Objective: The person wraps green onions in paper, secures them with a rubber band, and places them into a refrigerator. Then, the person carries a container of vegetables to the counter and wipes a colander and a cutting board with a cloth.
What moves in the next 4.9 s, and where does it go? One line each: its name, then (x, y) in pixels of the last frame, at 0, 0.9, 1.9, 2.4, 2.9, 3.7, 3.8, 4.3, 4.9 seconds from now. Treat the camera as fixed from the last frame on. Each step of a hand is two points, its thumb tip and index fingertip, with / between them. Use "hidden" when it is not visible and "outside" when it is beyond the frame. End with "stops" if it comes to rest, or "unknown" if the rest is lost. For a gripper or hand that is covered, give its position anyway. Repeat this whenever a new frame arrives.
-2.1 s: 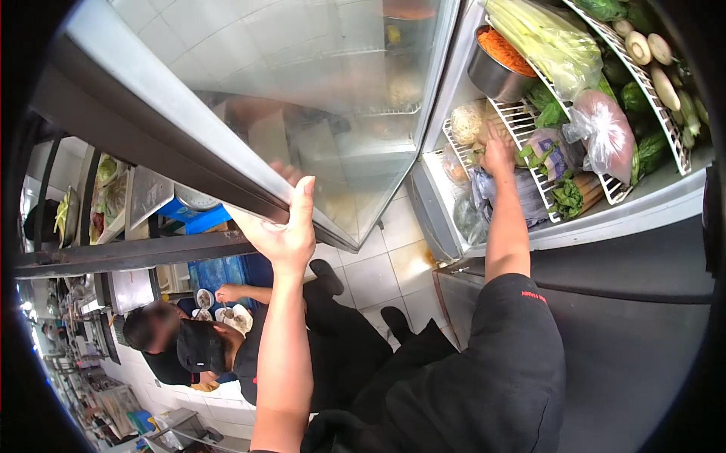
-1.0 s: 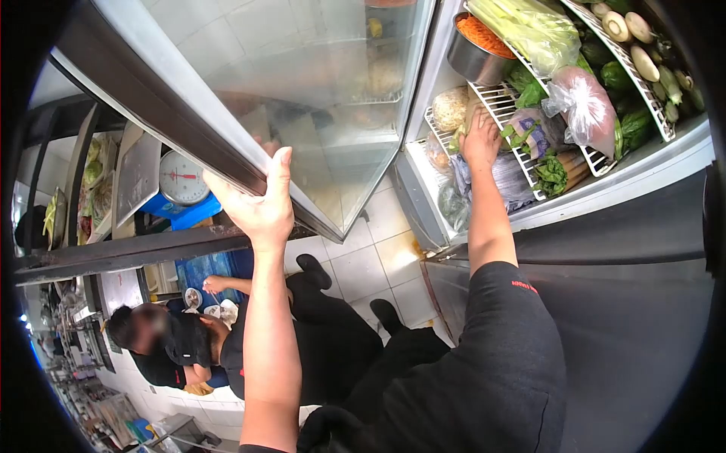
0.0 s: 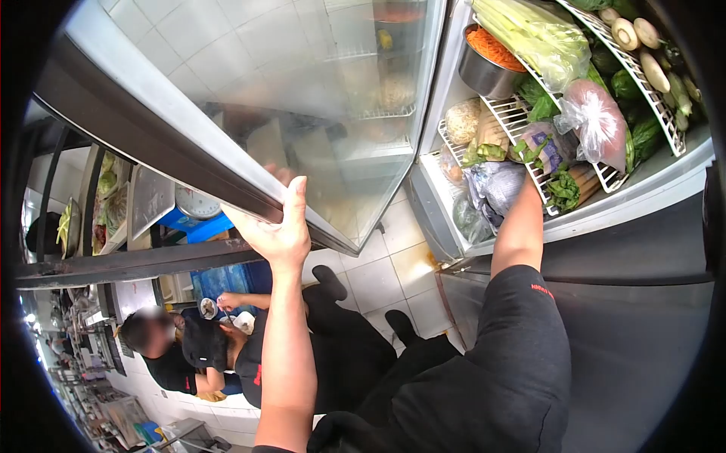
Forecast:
glass refrigerator door: (295, 113) (295, 111) (298, 121) (291, 125) (304, 112) (447, 150) stops
left hand: (300, 182)/(231, 169) (297, 180)/(230, 167) (291, 181)/(235, 171) (293, 184)/(234, 174) (293, 178)/(243, 167) outside (333, 451)/(346, 447) outside/(304, 450) outside

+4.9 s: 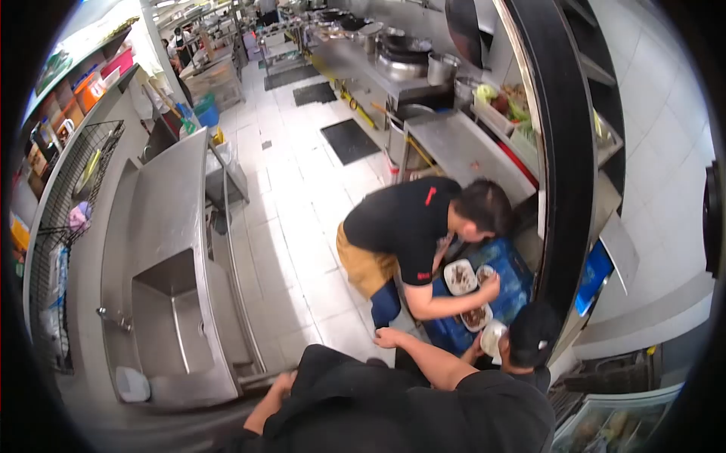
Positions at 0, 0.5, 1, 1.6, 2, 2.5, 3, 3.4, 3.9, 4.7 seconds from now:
plastic container with squash and bagged greens: (529, 140) (529, 140) (529, 140) (529, 140) (529, 140) (535, 145) (528, 143) (512, 142) (453, 121) (345, 57)
left hand: (300, 373)/(294, 376) (253, 300)/(251, 306) (248, 166)/(248, 170) (289, 153)/(294, 154) (369, 69)/(365, 73) (403, 108)/(401, 111) (414, 101)/(410, 105) (423, 104)/(420, 110) (452, 112)/(450, 127) (329, 57)/(330, 59)
right hand: (372, 342)/(378, 338) (357, 250)/(360, 242) (324, 208)/(331, 211) (363, 132)/(364, 137) (480, 124)/(476, 126) (530, 153)/(527, 161) (522, 150)/(526, 156) (507, 150)/(514, 156) (445, 133)/(455, 143) (354, 65)/(360, 67)

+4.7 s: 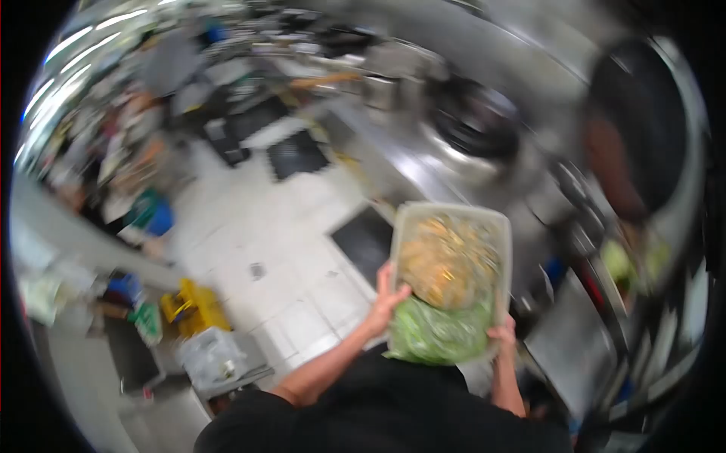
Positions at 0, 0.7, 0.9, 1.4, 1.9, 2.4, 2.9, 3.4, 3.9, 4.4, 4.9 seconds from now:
plastic container with squash and bagged greens: (449, 283) (167, 205) (141, 205) (116, 181) (89, 192) (89, 184) (96, 172) (106, 148) (107, 147) (112, 139) (112, 139)
left hand: (403, 285)/(390, 259) (160, 231)/(166, 225) (137, 230)/(143, 226) (110, 197)/(113, 197) (85, 204)/(87, 203) (82, 189)/(87, 186) (92, 174)/(94, 174) (105, 136)/(106, 140) (117, 136)/(119, 136) (97, 189)/(97, 190) (107, 201)/(109, 199)
right hand: (488, 333)/(484, 305) (200, 186)/(194, 186) (164, 183)/(161, 186) (131, 166)/(130, 169) (98, 180)/(98, 182) (92, 182)/(94, 180) (94, 170)/(97, 170) (99, 154)/(103, 154) (101, 156)/(103, 158) (100, 152)/(101, 154) (93, 237)/(95, 239)

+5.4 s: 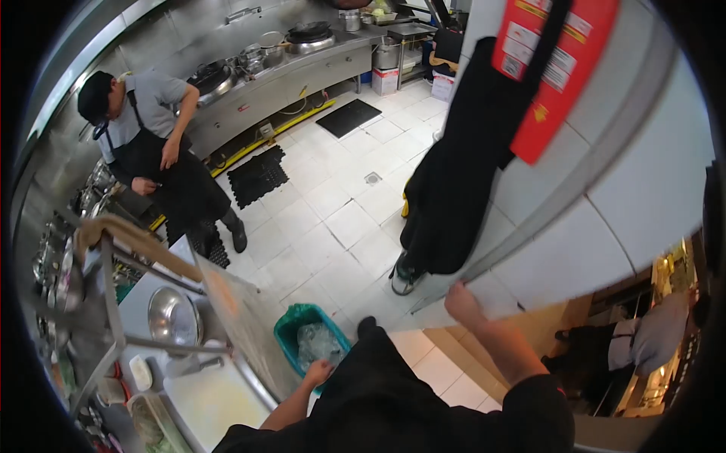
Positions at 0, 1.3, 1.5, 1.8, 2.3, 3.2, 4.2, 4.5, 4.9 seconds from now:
large steel colander: hidden hidden hidden hidden (523, 119) (521, 114) (423, 73) (373, 110) (328, 170)
left hand: (335, 366)/(332, 368) (308, 152)/(304, 158) (329, 124)/(324, 129) (411, 70)/(410, 72) (452, 87)/(450, 87) (449, 90)/(447, 89) (408, 83)/(413, 88) (387, 122)/(389, 131) (361, 187)/(358, 195)
right hand: (453, 302)/(457, 295) (387, 83)/(390, 88) (392, 79)/(395, 85) (442, 83)/(441, 86) (514, 121)/(514, 125) (523, 116)/(527, 117) (413, 79)/(416, 81) (347, 116)/(344, 129) (301, 170)/(300, 186)

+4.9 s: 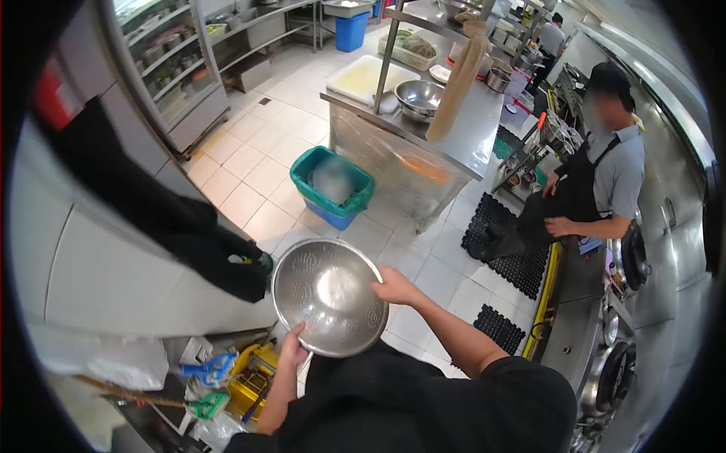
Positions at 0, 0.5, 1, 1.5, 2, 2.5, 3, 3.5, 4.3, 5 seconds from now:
large steel colander: (329, 298) (279, 141) (228, 124) (270, 60) (284, 43) (348, 10) (377, 17) (390, 21) (307, 6) (234, 39)
purple cloth: hidden hidden hidden (442, 31) (442, 31) (442, 31) (439, 29) (408, 18) (319, 26) (250, 53)
left hand: (301, 320)/(307, 316) (270, 179)/(272, 179) (224, 147)/(226, 153) (251, 71)/(254, 75) (267, 59)/(272, 56) (331, 16)/(333, 20) (361, 16)/(362, 19) (378, 19)/(381, 25) (322, 13)/(323, 16) (255, 47)/(250, 52)
right hand: (366, 284)/(361, 268) (347, 167)/(350, 171) (270, 97)/(273, 100) (290, 71)/(292, 76) (326, 34)/(328, 37) (400, 17)/(401, 20) (438, 27)/(445, 28) (406, 16)/(409, 19) (316, 22)/(320, 24) (249, 48)/(248, 52)

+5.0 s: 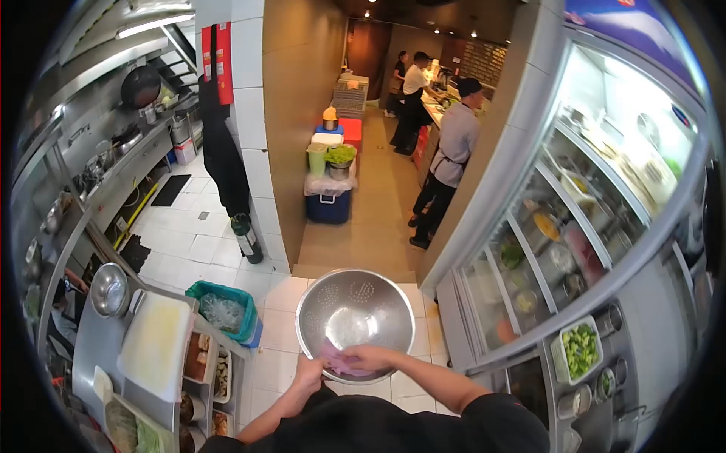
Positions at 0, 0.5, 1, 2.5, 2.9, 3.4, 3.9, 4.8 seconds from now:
large steel colander: (355, 326) (366, 212) (285, 268) outside hidden hidden hidden (97, 347)
purple cloth: (344, 361) (354, 184) (274, 225) (133, 437) hidden hidden (109, 440) (153, 315)
small white square dish: (102, 383) (102, 383) (102, 383) (102, 383) (100, 381) (95, 390) (84, 384) (84, 384)
left hand: (328, 361)/(328, 349) (338, 240)/(340, 234) (316, 296)/(307, 299) outside unknown
right hand: (349, 364)/(341, 356) (354, 188)/(357, 182) (282, 226)/(283, 225) (126, 430)/(124, 437) (108, 373)/(110, 376) (93, 380)/(93, 381) unknown

